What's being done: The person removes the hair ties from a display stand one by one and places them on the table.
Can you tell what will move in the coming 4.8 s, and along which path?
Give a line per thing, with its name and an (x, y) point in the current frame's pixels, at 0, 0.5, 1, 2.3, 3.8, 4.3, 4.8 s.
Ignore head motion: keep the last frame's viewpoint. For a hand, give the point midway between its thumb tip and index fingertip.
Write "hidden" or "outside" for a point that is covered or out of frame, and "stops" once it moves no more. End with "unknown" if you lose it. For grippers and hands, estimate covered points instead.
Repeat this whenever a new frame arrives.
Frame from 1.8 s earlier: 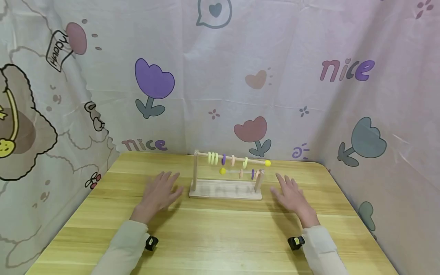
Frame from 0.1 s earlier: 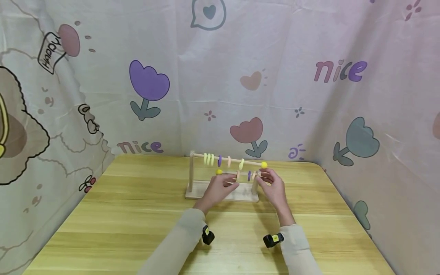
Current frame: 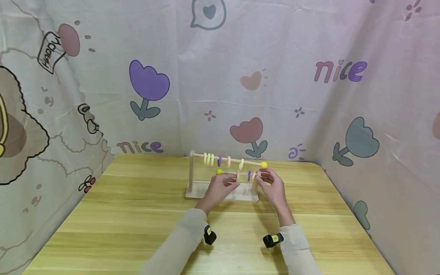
peach hair tie: (238, 176) (233, 175) (228, 175) (215, 173) (178, 195) (168, 203) (164, 211)
left hand: (235, 181) (230, 179) (224, 180) (210, 179) (169, 203) (160, 210) (156, 218)

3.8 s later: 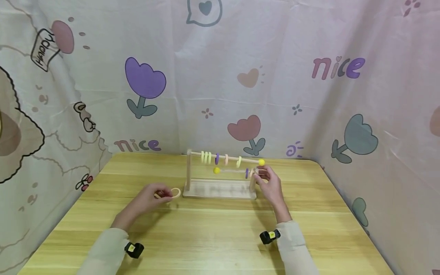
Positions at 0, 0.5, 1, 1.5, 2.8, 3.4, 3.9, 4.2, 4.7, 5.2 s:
peach hair tie: (175, 193) (165, 201) (161, 209) (160, 210) hidden (160, 210) stops
left hand: (166, 201) (157, 208) (153, 216) (155, 213) (209, 190) (225, 186) (236, 182) (241, 180) (244, 178) (239, 177)

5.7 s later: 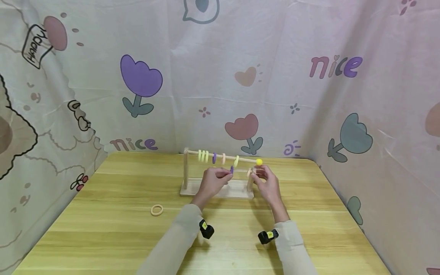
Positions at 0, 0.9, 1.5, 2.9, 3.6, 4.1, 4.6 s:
purple hair tie: (232, 171) (220, 171) (212, 169) (198, 181) (186, 188) (181, 193) (177, 200)
left hand: (228, 176) (216, 176) (208, 175) (193, 187) (180, 194) (175, 200) (171, 207)

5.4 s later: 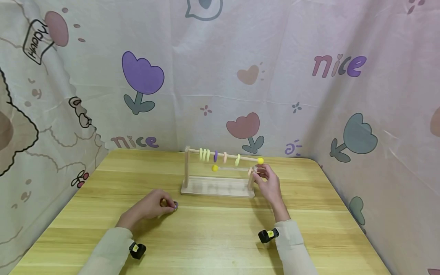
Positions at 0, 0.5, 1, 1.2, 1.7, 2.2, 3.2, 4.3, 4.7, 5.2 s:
peach hair tie: (250, 171) (250, 171) (250, 171) (250, 171) (250, 171) (250, 171) (250, 171) (250, 172) (245, 172) (237, 170)
left hand: (168, 213) (166, 215) (170, 207) (176, 204) (195, 203) (210, 196) (234, 184) (249, 177) (243, 177) (235, 175)

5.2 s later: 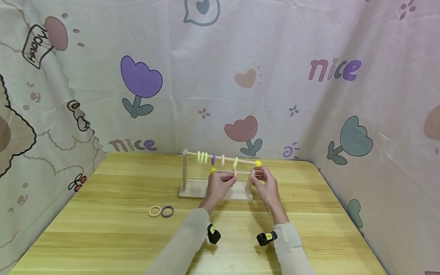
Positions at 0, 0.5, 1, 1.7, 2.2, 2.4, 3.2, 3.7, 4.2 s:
peach hair tie: (235, 173) (228, 172) (223, 173) (216, 174) (213, 173) (209, 172) (207, 174) (205, 177) (203, 182)
left hand: (232, 178) (225, 176) (220, 177) (212, 178) (208, 177) (206, 176) (203, 178) (200, 182) (197, 188)

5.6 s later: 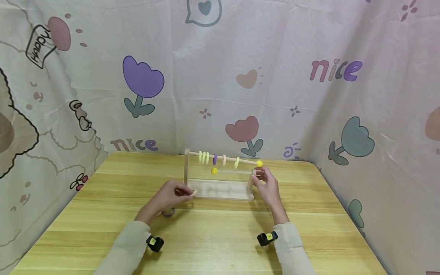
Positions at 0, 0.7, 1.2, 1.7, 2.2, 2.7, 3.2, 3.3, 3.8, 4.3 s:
peach hair tie: (192, 192) (187, 201) (184, 208) (182, 211) stops
left hand: (186, 199) (181, 208) (179, 214) (176, 218) (176, 219) (172, 204) (174, 168) (175, 163) (181, 149) (185, 150)

